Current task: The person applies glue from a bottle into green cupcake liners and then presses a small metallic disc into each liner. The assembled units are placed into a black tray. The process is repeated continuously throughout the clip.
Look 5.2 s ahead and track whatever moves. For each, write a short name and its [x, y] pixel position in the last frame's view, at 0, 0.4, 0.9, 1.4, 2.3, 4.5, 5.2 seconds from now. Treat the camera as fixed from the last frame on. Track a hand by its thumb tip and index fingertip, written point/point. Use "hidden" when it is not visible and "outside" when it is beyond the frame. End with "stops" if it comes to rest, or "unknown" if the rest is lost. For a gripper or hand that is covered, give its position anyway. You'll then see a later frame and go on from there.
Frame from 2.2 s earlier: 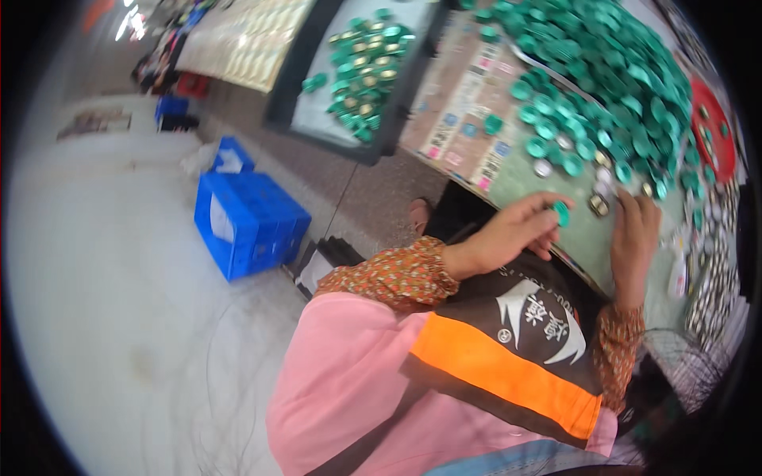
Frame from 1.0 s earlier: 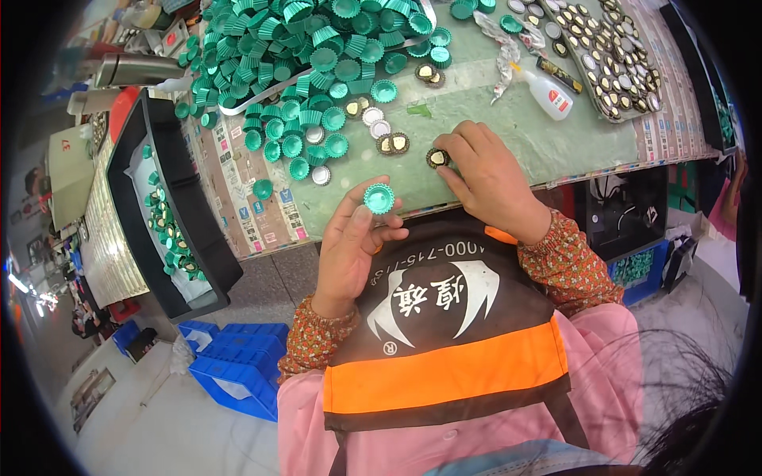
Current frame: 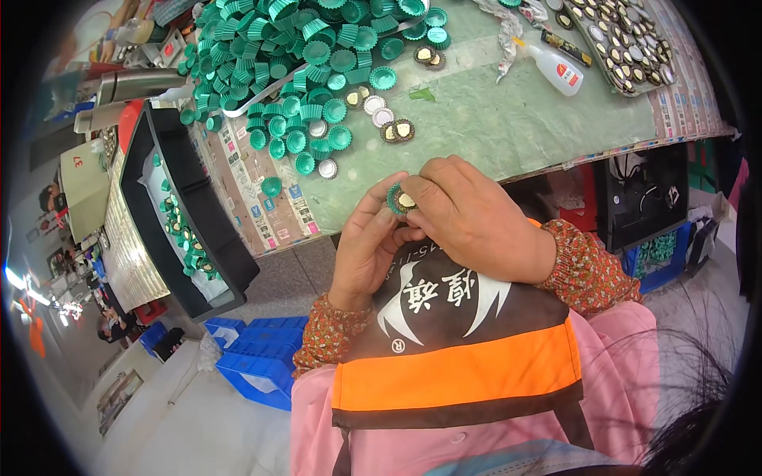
green cupcake liner: [398, 199] [399, 201] [405, 202] [408, 206] [409, 215] hidden hidden
brown and gold disc: [406, 200] [406, 203] [409, 204] [409, 210] [410, 219] hidden hidden
green cupcake liner: [272, 187] [272, 187] [272, 187] [272, 187] [272, 187] [356, 182] [388, 193]
white glue bottle with yellow nozzle: [557, 70] [557, 70] [557, 70] [557, 70] [557, 70] [577, 74] [465, 227]
left hand: [389, 207]/[400, 176] [394, 211]/[402, 179] [405, 214]/[408, 180] [407, 212]/[405, 193] [410, 220]/[407, 205] [342, 192]/[360, 152] [371, 199]/[392, 165]
right hand: [427, 224]/[416, 191] [427, 224]/[418, 197] [430, 225]/[427, 204] [430, 218]/[432, 198] [421, 224]/[431, 215] [572, 81]/[576, 53] [446, 238]/[453, 211]

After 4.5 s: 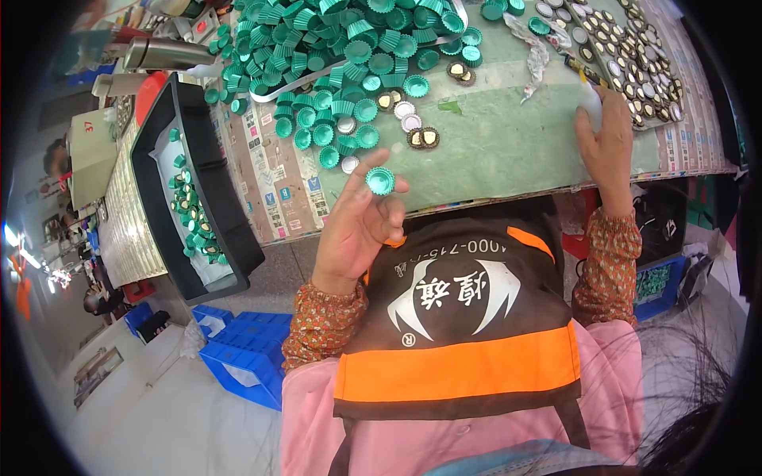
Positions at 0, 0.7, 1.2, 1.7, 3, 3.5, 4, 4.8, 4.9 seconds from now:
green cupcake liner: [380, 181] [409, 195] [419, 201] [424, 206] [425, 208] [414, 198] [419, 201] stops
white glue bottle with yellow nozzle: [592, 105] [482, 233] [475, 232] [481, 234] [486, 226] [512, 189] [490, 229] [488, 230] [493, 219]
left hand: [366, 188]/[384, 153] [392, 199]/[412, 170] [401, 203]/[422, 179] [406, 205]/[433, 190] [410, 209]/[419, 197] [412, 214]/[405, 181] [416, 216]/[411, 185] stops
right hand: [586, 111]/[593, 85] [462, 242]/[473, 217] [460, 237]/[471, 220] [465, 237]/[475, 222] [469, 228]/[485, 221] [495, 193]/[503, 175] [471, 235]/[482, 218] [470, 235]/[483, 218] [476, 228]/[486, 206]

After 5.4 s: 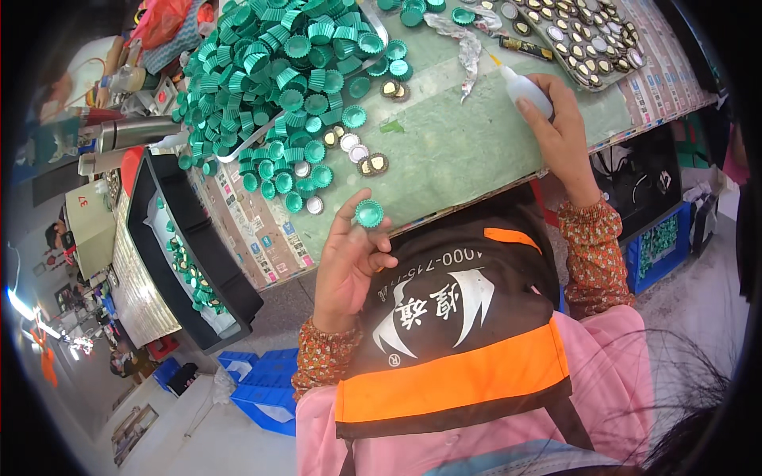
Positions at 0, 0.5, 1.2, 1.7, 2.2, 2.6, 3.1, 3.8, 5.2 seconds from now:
green cupcake liner: [369, 214] [361, 217] [360, 219] [369, 218] [372, 220] [378, 223] [382, 224] [387, 227] [387, 231]
brown and gold disc: [391, 88] [391, 88] [418, 122] [437, 147] [387, 217] [381, 225] [383, 226] [386, 232] [386, 236]
left hand: [357, 226]/[363, 194] [355, 226]/[363, 196] [352, 231]/[360, 198] [359, 230]/[368, 200] [355, 229]/[377, 200] [373, 234]/[380, 203] [378, 237]/[384, 205] [386, 233]/[384, 216] [387, 233]/[388, 223]
right hand: [524, 102]/[529, 84] [481, 89]/[478, 68] [460, 152]/[441, 143] [454, 159]/[448, 137] [409, 228]/[393, 202] [401, 235]/[388, 211] [402, 237]/[392, 212] [405, 235]/[403, 214] [401, 235]/[409, 229]

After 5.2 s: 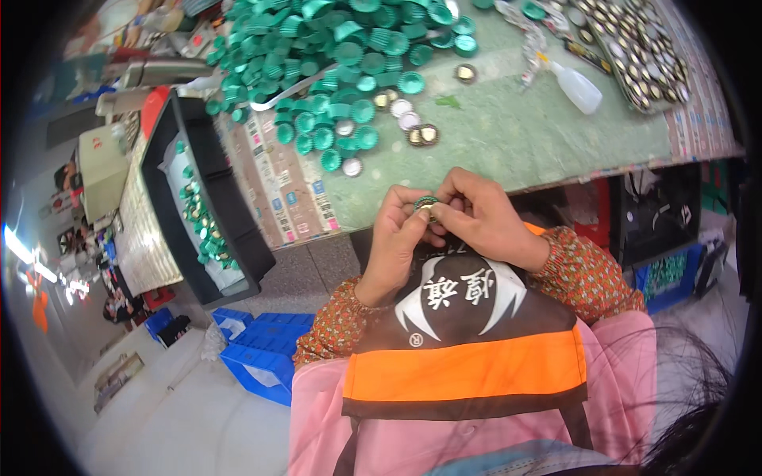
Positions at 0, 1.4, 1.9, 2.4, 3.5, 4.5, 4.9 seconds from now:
white glue bottle with yellow nozzle: [577, 88] [446, 171] [386, 187] [338, 247] [330, 293] [347, 279] [347, 280]
slim black and yellow tool: [587, 56] [587, 56] [575, 46] [502, 102] [321, 285] hidden hidden
left hand: [425, 208]/[425, 198] [472, 184]/[460, 133] [397, 187]/[396, 164] [352, 248]/[345, 224] [342, 285]/[334, 274] [357, 278]/[353, 268] [358, 279]/[352, 267]
right hand: [440, 212]/[448, 208] [472, 199]/[441, 152] [581, 61]/[580, 44] [511, 108]/[496, 96] [329, 281]/[340, 281] [325, 264]/[334, 251] [324, 264]/[333, 250]

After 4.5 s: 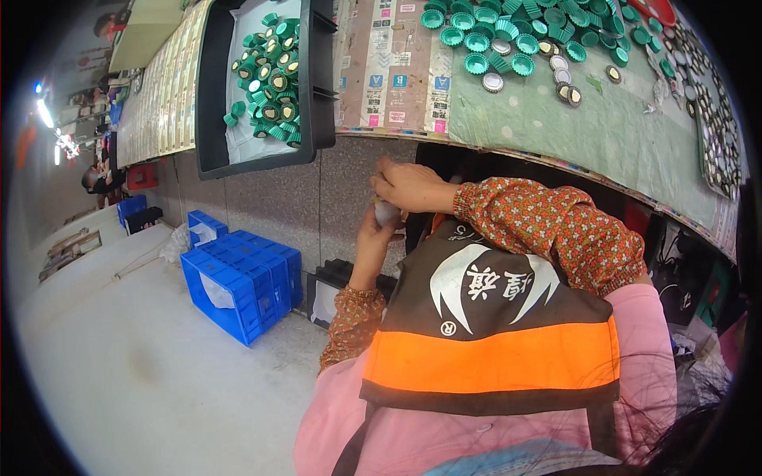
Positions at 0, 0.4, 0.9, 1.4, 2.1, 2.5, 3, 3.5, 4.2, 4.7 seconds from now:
white glue bottle with yellow nozzle: [386, 212] [386, 212] [386, 213] [386, 213] [386, 213] [381, 201] [526, 134] [642, 134] [624, 111] [607, 133]
green cupcake liner: [576, 51] [576, 51] [576, 51] [576, 51] [576, 51] [576, 51] [576, 51] [576, 51] [588, 125] [569, 152]
left hand: [394, 217]/[391, 205] [394, 218]/[391, 204] [396, 217]/[392, 204] [396, 218]/[392, 205] [394, 218]/[392, 205] [391, 204]/[386, 185] [535, 155]/[524, 106] [584, 121]/[591, 93] [583, 124]/[578, 91] [566, 137]/[566, 126]
right hand: [377, 182]/[387, 175] [376, 181]/[386, 174] [376, 182]/[388, 174] [375, 183]/[388, 175] [373, 181]/[383, 174] [455, 201]/[440, 180] [672, 125]/[685, 103] [640, 136]/[633, 119] [607, 112]/[611, 101] [594, 142]/[603, 117]

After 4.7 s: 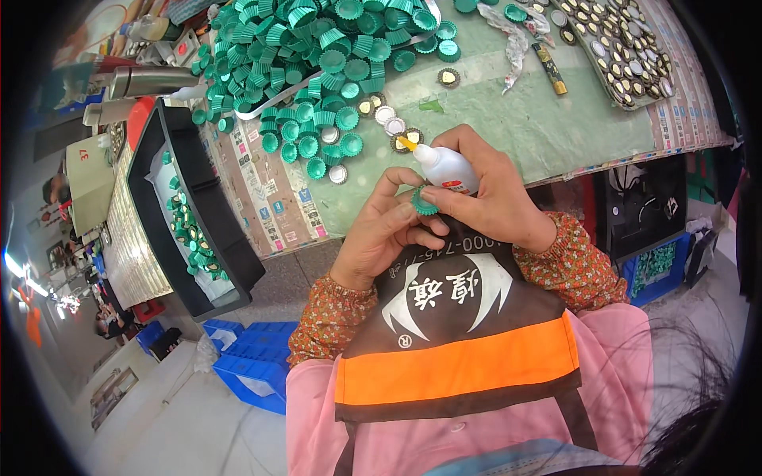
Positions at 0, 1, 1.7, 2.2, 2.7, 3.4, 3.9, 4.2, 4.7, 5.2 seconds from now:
white glue bottle with yellow nozzle: [446, 169] [451, 225] [451, 225] [482, 180] [489, 175] [496, 157] [554, 111] [551, 102] [555, 102] [559, 102]
green cupcake liner: [425, 201] [390, 200] [394, 203] [383, 205] [380, 210] [373, 212] [345, 196] [354, 197] [355, 194] [364, 197]
left hand: [408, 198]/[414, 176] [365, 200]/[394, 173] [372, 202]/[400, 184] [365, 207]/[382, 197] [378, 222]/[366, 200] [385, 223]/[365, 180] [354, 213]/[341, 167] [361, 213]/[353, 169] [333, 198]/[351, 167] [346, 202]/[353, 170]
right hand: [431, 192]/[437, 154] [439, 236]/[446, 215] [442, 233]/[447, 213] [470, 192]/[474, 159] [481, 186]/[480, 158] [491, 168]/[492, 140] [551, 115]/[556, 93] [553, 106]/[557, 87] [501, 99]/[509, 80] [479, 134]/[462, 122]

